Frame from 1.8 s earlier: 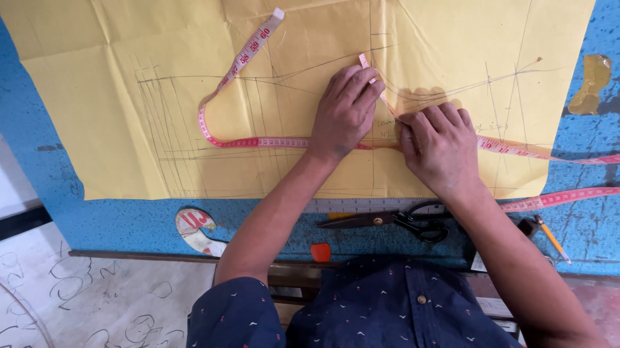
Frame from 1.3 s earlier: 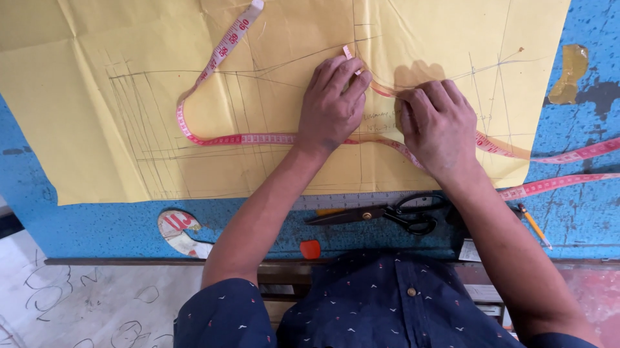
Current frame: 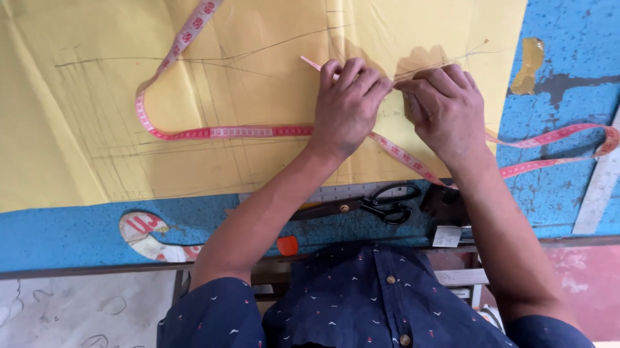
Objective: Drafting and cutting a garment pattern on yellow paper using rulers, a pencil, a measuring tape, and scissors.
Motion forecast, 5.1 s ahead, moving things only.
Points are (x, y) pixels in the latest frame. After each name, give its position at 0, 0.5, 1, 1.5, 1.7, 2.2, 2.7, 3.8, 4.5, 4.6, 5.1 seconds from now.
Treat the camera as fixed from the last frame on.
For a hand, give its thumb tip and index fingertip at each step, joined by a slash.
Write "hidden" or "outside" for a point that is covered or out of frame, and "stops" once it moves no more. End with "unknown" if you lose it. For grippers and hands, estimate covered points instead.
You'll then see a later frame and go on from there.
pink measuring tape: (392, 148) (397, 150) (393, 150) (362, 139) (347, 137) (350, 137) (362, 141) (371, 143) (383, 148) (383, 146) (377, 149)
left hand: (384, 83)/(387, 81) (378, 83)/(385, 81) (379, 86)/(383, 82) (316, 37)/(325, 23) (299, 27)/(310, 6) (314, 55)/(329, 44) (312, 56)/(329, 45) (369, 81)/(367, 76) (388, 78)/(398, 74) (384, 76)/(396, 74) (387, 76)/(392, 72)
right hand: (408, 82)/(400, 83) (473, 62)/(454, 65) (471, 67)/(452, 72) (339, 53)/(346, 64) (345, 88)/(351, 90) (345, 87)/(351, 90) (371, 89)/(377, 100) (385, 83)/(385, 84) (421, 74)/(417, 77) (447, 68)/(442, 72) (498, 51)/(487, 57)

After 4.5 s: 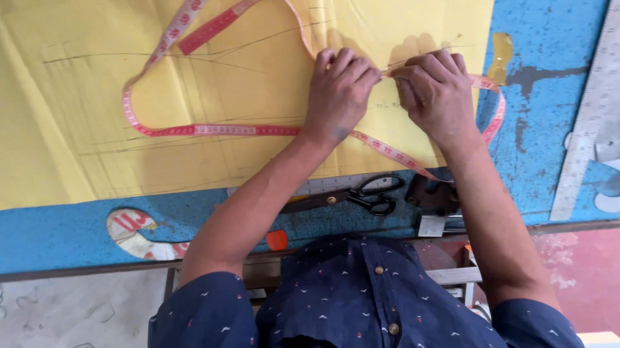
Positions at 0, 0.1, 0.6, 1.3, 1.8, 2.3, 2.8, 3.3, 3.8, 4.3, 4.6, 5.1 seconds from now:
pink measuring tape: (368, 140) (369, 139) (363, 141) (363, 132) (296, 123) (296, 121) (296, 120) (294, 126) stops
yellow pencil: (481, 200) (481, 200) (481, 200) (481, 200) (485, 195) (446, 176) (374, 175) (391, 117) (396, 114) (399, 113) (401, 112) (395, 111)
left hand: (372, 73)/(380, 69) (367, 71)/(379, 69) (370, 71)/(375, 67) (375, 83)/(374, 76) (352, 169)/(348, 158) (351, 163)/(349, 157) (351, 163)/(348, 159) (347, 168)/(345, 166) stops
right hand: (402, 69)/(398, 71) (426, 63)/(422, 67) (472, 46)/(462, 52) (480, 113)/(487, 90) (489, 203)/(502, 201) (433, 152)/(428, 147) (364, 162)/(363, 152) (383, 99)/(374, 91) (389, 95)/(379, 88) stops

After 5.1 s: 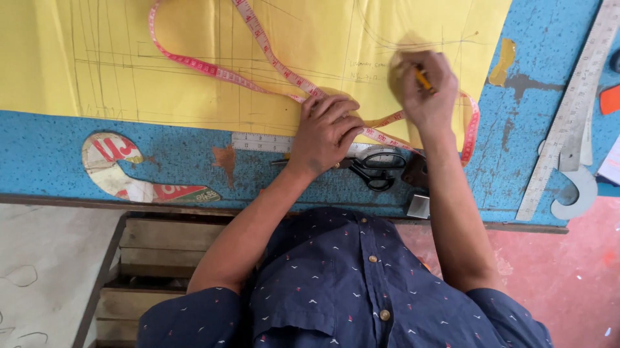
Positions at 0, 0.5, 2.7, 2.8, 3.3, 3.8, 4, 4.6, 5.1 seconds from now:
pink measuring tape: (312, 90) (309, 88) (537, 68) stops
yellow pencil: (419, 76) (413, 147) (521, 153) (476, 168) (476, 171) (389, 180) (361, 171) (481, 68) (486, 4)
short steel ruler: (316, 146) (316, 146) (316, 146) (316, 146) (316, 146) (315, 149) (252, 80) (401, 77) (401, 77)
yellow pattern paper: (244, 39) (244, 39) (244, 39) (244, 39) (244, 39) (244, 39) (244, 39) (250, 32) (250, 19)
black tailor's scissors: (346, 162) (346, 162) (346, 162) (346, 162) (346, 162) (338, 167) (309, 154) (322, 157) (322, 157)
dark notched metal weight: (416, 171) (416, 171) (416, 171) (414, 172) (458, 162) (473, 170) stops
left hand: (363, 126)/(361, 125) (364, 124)/(358, 123) (372, 144)/(364, 129) (367, 161)/(359, 143) (310, 146)/(310, 135) (275, 154)/(264, 137) (223, 70)/(217, 71) unknown
right hand: (412, 67)/(405, 65) (397, 130)/(400, 128) (491, 133)/(512, 112) (439, 169)/(451, 145) (452, 163)/(465, 144) (360, 186)/(379, 158) (338, 177)/(358, 145) (453, 65)/(466, 32) (460, 6)/outside

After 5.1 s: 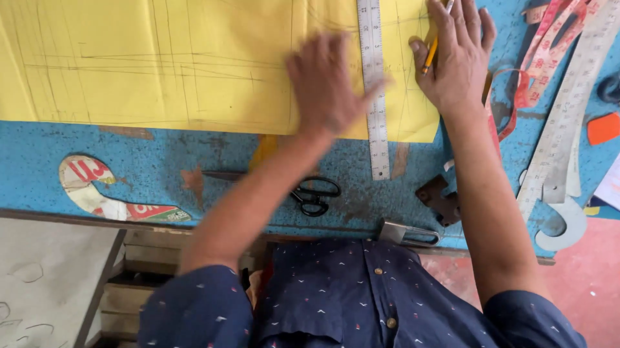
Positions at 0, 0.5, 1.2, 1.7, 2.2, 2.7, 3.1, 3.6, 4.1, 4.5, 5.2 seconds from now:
yellow pencil: (434, 44) (445, 133) (395, 191) (338, 170) (340, 169) (334, 168) (389, 196) (430, 196) (432, 213) (413, 234) (461, 181)
short steel ruler: (374, 85) (336, 75) (337, 108) (341, 106) (343, 105) (343, 102) (345, 104) (348, 115) (363, 135) (363, 134) (386, 101)
yellow pattern paper: (218, 43) (221, 68) stops
left hand: (384, 68)/(337, 28) (324, 89)/(323, 79) (329, 111)/(336, 103) (333, 111)/(335, 105) (332, 111)/(335, 100) (331, 108)/(334, 99) (336, 113)/(342, 103) (350, 118)/(354, 110) (363, 147)/(363, 132) (365, 149)/(366, 130) (402, 109)/(397, 51)
right hand: (418, 38)/(433, 1) (434, 122)/(434, 94) (386, 184)/(389, 166) (330, 168)/(328, 153) (330, 164)/(329, 151) (325, 161)/(323, 147) (380, 186)/(378, 167) (423, 190)/(423, 172) (415, 212)/(418, 192) (394, 237)/(391, 220) (442, 181)/(446, 160)

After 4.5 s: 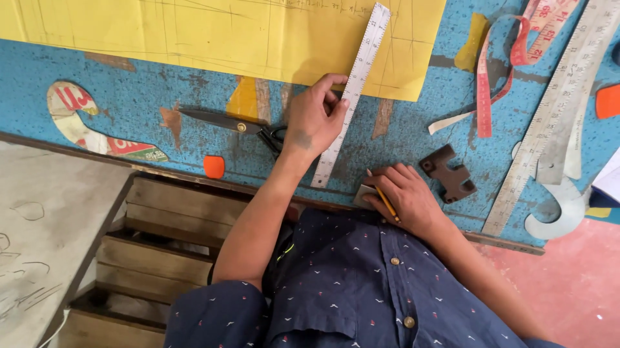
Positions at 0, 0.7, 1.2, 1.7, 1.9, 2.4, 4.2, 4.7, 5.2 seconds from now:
yellow pencil: (384, 197) (436, 140) (464, 116) (446, 88) (423, 65) (470, 74) (465, 90) (313, 178) (285, 159)
short steel ruler: (351, 95) (377, 59) (381, 65) (380, 67) (380, 67) (403, 61) (379, 70) (308, 96) (236, 122)
left hand: (346, 105)/(349, 85) (386, 62)/outside (393, 63)/(383, 1) (394, 64)/outside (392, 63)/(383, 0) (417, 60)/outside (395, 62)/outside unknown
right hand: (364, 198)/(364, 181) (417, 139)/(423, 116) (448, 111)/(446, 95) (433, 81)/(433, 63) (410, 56)/(405, 46) (456, 59)/(453, 52) (452, 70)/(445, 65) (300, 185)/(291, 163) (265, 166)/(262, 137)

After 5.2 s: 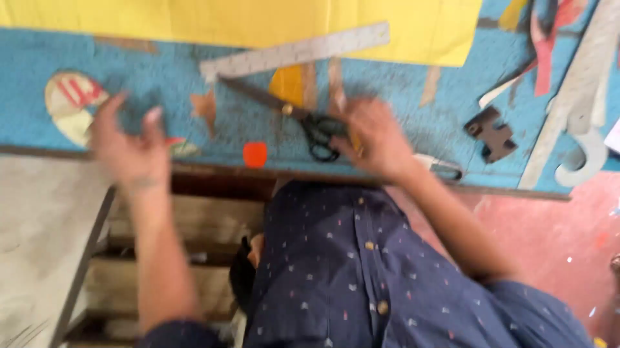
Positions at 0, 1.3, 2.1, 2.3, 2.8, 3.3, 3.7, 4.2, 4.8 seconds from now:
yellow pencil: (353, 130) hidden outside stops
grey French curve ruler: (591, 143) (618, 60) (459, 29) (461, 26) (460, 24) (459, 25) (455, 26) stops
left hand: (150, 115)/(122, 100) (387, 86)/(378, 74) (435, 91)/(443, 56) (435, 90)/(443, 56) (435, 91)/(442, 55) (435, 93)/(441, 57) (446, 88)/(452, 51) stops
right hand: (330, 141)/(327, 109) outside (484, 20)/outside stops

